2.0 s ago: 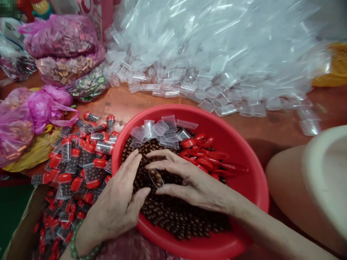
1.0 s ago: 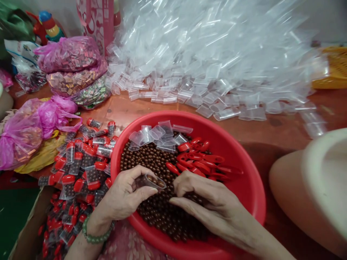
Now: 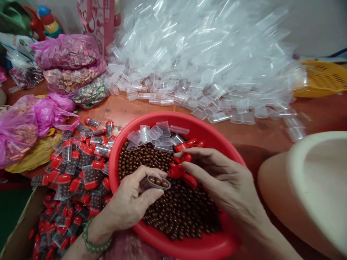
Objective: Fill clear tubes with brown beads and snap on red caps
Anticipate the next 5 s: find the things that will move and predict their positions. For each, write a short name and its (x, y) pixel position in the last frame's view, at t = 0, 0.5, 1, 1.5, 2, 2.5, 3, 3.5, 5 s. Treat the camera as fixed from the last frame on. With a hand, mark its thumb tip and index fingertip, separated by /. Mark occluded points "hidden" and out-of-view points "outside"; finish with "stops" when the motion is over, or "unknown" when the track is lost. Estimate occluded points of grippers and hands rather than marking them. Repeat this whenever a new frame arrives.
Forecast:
clear plastic tube: (155, 183) (155, 181) (158, 184) (160, 183) (160, 184) (149, 182) (148, 181) (148, 182) (99, 231)
red tube cap: (177, 170) (174, 185) (175, 186) (199, 182) (183, 180) (156, 176) (154, 174) (156, 174) (110, 227)
left hand: (164, 189)/(167, 180) (171, 187)/(164, 179) (175, 189)/(169, 180) (171, 195)/(173, 185) (170, 194)/(174, 182) (169, 189)/(172, 180) (164, 186)/(166, 187) (169, 188)/(167, 187) (112, 229)/(121, 205)
right hand: (182, 163)/(179, 154) (186, 191)/(179, 180) (180, 190)/(169, 177) (198, 187)/(201, 170) (187, 186)/(189, 171) (166, 184)/(158, 175) (151, 186)/(151, 162) (159, 182)/(154, 170) (153, 162)/(144, 152)

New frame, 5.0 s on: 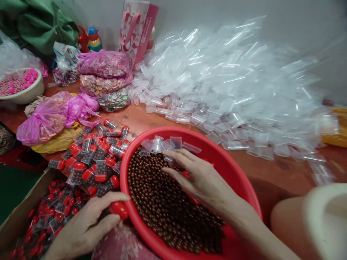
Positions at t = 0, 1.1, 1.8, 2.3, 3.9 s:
clear plastic tube: hidden (157, 172) (159, 178) (160, 185) (159, 196)
left hand: (119, 213)/(129, 198) (144, 177)/(152, 172) (139, 177)/(149, 162) (168, 195)/(172, 177) (165, 195)/(171, 188)
right hand: (165, 167)/(158, 156) (169, 174)/(154, 170) (149, 191)/(142, 181) (166, 198)/(155, 183) (190, 185)/(186, 182)

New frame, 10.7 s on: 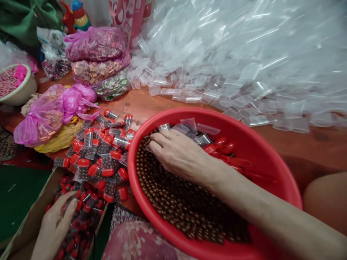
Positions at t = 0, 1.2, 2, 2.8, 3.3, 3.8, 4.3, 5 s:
clear plastic tube: hidden hidden (178, 173) (170, 166) (181, 191) (182, 186) (182, 188) (176, 189)
red tube cap: hidden hidden hidden hidden hidden hidden (246, 184) (185, 185)
left hand: (78, 201)/(81, 197) (159, 184)/(159, 158) (188, 185)/(189, 163) (185, 177)/(185, 171) (194, 197)/(197, 191) (196, 201)/(198, 188) (203, 202)/(199, 189) (196, 204)/(192, 200)
right hand: (156, 150)/(151, 152) (165, 177)/(155, 177) (183, 181)/(170, 164) (200, 180)/(194, 173) (230, 177)/(223, 177) (213, 167)/(204, 170) (245, 178)/(232, 165) (196, 193)/(188, 192)

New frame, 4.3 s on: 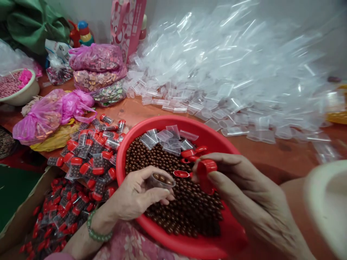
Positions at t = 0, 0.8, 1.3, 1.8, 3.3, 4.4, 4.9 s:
clear plastic tube: (160, 181) (156, 183) (157, 180) (160, 178) (150, 183) (155, 185) (150, 187)
red tube cap: (206, 176) (160, 176) (164, 175) (173, 172) (156, 174) (159, 170) (151, 177)
left hand: (174, 191)/(174, 181) (170, 194)/(168, 192) (166, 188)/(170, 187) (167, 187)/(172, 184) (154, 163)/(154, 180) (160, 162)/(184, 179) (151, 164)/(163, 176)
right hand: (205, 170)/(198, 161) (168, 183)/(161, 181) (174, 181)/(165, 180) (181, 178)/(172, 173) (153, 187)/(152, 169) (148, 182)/(154, 161) (145, 188)/(146, 164)

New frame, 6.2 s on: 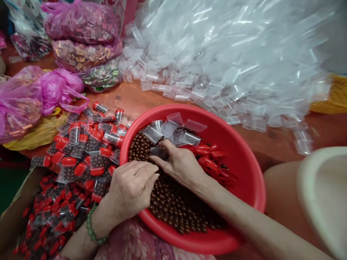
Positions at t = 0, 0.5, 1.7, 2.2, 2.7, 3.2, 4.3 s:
clear plastic tube: (158, 152) (168, 190) (167, 179) (173, 178) (173, 185) (172, 177) (169, 175)
red tube cap: hidden hidden hidden (227, 171) (206, 184) (212, 181) (190, 176)
left hand: (155, 174)/(160, 171) (157, 203)/(160, 189) (182, 193)/(181, 189) (187, 194)/(185, 189) (178, 196)/(177, 195) (183, 187)/(184, 184) (200, 189)/(183, 171)
right hand: (153, 157)/(158, 152) (155, 179)/(164, 181) (190, 169)/(182, 174) (210, 175)/(193, 162) (183, 195)/(187, 192) (192, 192)/(186, 182) (191, 178)/(181, 162)

